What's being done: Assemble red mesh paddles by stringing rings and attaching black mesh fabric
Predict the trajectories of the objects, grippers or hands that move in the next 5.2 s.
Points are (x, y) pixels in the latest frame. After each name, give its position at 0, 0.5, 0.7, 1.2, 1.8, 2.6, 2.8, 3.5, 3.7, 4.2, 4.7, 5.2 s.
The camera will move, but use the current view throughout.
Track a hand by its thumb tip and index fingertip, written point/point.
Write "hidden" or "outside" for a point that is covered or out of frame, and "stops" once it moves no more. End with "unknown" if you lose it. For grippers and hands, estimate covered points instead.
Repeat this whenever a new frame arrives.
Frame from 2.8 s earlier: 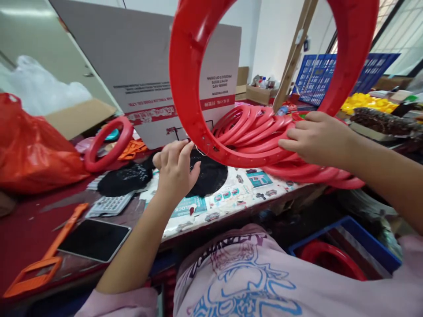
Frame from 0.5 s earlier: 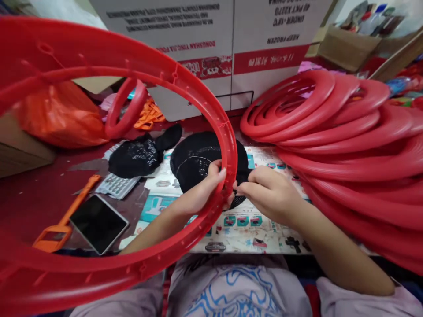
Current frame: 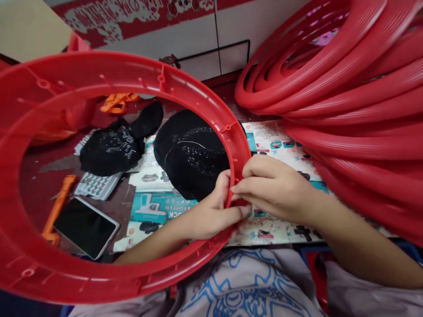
red plastic ring frame: (116, 176) (116, 175) (110, 172) (113, 164) (139, 190) (156, 179) (154, 191) (158, 194) (146, 193) (154, 196) (163, 203) (148, 190)
left hand: (253, 208)/(246, 183) (246, 205)/(240, 172) (245, 199)/(240, 173) (246, 207)/(241, 171) (246, 212)/(243, 167) (252, 232)/(248, 188) (254, 232)/(253, 173) (251, 217)/(246, 185) (250, 218)/(244, 185) (252, 221)/(249, 185) (249, 227)/(250, 187) (251, 218)/(247, 185)
right hand: (239, 190)/(238, 196) (236, 188)/(240, 191) (243, 178)/(246, 178) (240, 182)/(244, 186) (246, 183)/(243, 189) (246, 192)/(256, 199) (248, 194)/(257, 204) (249, 199)/(256, 206) (248, 199)/(256, 206) (250, 203)/(262, 210) (246, 198)/(270, 205) (250, 200)/(271, 209)

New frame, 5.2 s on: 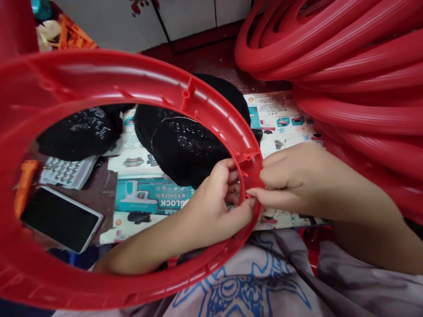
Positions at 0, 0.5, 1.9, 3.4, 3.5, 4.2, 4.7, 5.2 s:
red plastic ring frame: (119, 180) (120, 177) (139, 193) (140, 204) (143, 210) (139, 209) (142, 206) (138, 210)
left hand: (256, 207)/(251, 169) (249, 202)/(252, 166) (250, 217)/(252, 177) (258, 197)/(255, 171) (256, 196)/(248, 169) (247, 231)/(254, 195) (265, 220)/(264, 189) (248, 223)/(247, 192)
right hand: (255, 187)/(280, 197) (252, 183)/(267, 188) (260, 177)/(259, 186) (252, 175)/(255, 176) (252, 175)/(255, 174) (251, 189)/(258, 197) (253, 186)/(273, 201) (255, 183)/(251, 192)

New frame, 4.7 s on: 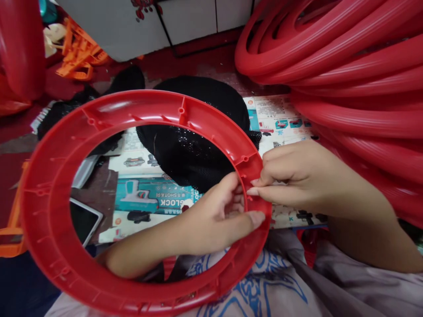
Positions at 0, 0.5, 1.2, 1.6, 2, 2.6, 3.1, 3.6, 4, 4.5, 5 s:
red plastic ring frame: (145, 203) (142, 207) (150, 212) (143, 215) (142, 211) (144, 209) (152, 214) (149, 214) (153, 215) (150, 218) (155, 213)
left hand: (264, 218)/(263, 189) (247, 222)/(247, 191) (265, 213)/(264, 190) (248, 204)/(247, 180) (246, 224)/(246, 199) (258, 237)/(256, 203) (256, 195)/(251, 177) (247, 227)/(257, 201) (256, 231)/(258, 195) (248, 197)/(239, 171) (249, 237)/(252, 206)
right hand: (253, 185)/(272, 200) (254, 182)/(250, 191) (253, 178)/(251, 183) (256, 180)/(251, 182) (254, 196)/(254, 197) (253, 185)/(252, 191) (249, 181)/(250, 187) (261, 189)/(259, 196) (249, 179)/(247, 188) (250, 177)/(249, 181) (252, 183)/(251, 193)

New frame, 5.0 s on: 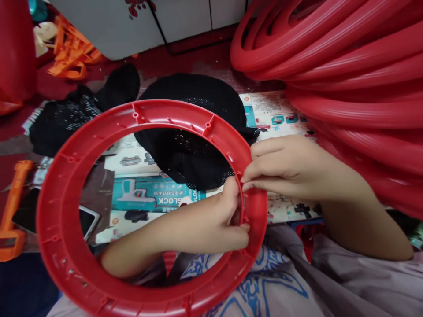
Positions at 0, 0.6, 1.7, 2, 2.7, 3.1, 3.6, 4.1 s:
red plastic ring frame: (151, 210) (161, 212) (157, 210) (154, 213) (154, 214) (161, 216) (158, 212) (152, 218)
left hand: (247, 232)/(250, 201) (255, 198)/(253, 174) (254, 233)/(256, 198) (250, 223)/(253, 196) (250, 227)/(252, 193) (252, 231)/(251, 204) (251, 226)/(255, 198) (250, 224)/(248, 201)
right hand: (248, 177)/(248, 187) (249, 178)/(251, 186) (251, 180)/(258, 187) (254, 185)/(260, 191) (251, 185)/(253, 189) (251, 187)/(261, 198) (257, 186)/(252, 198) (252, 185)/(258, 192)

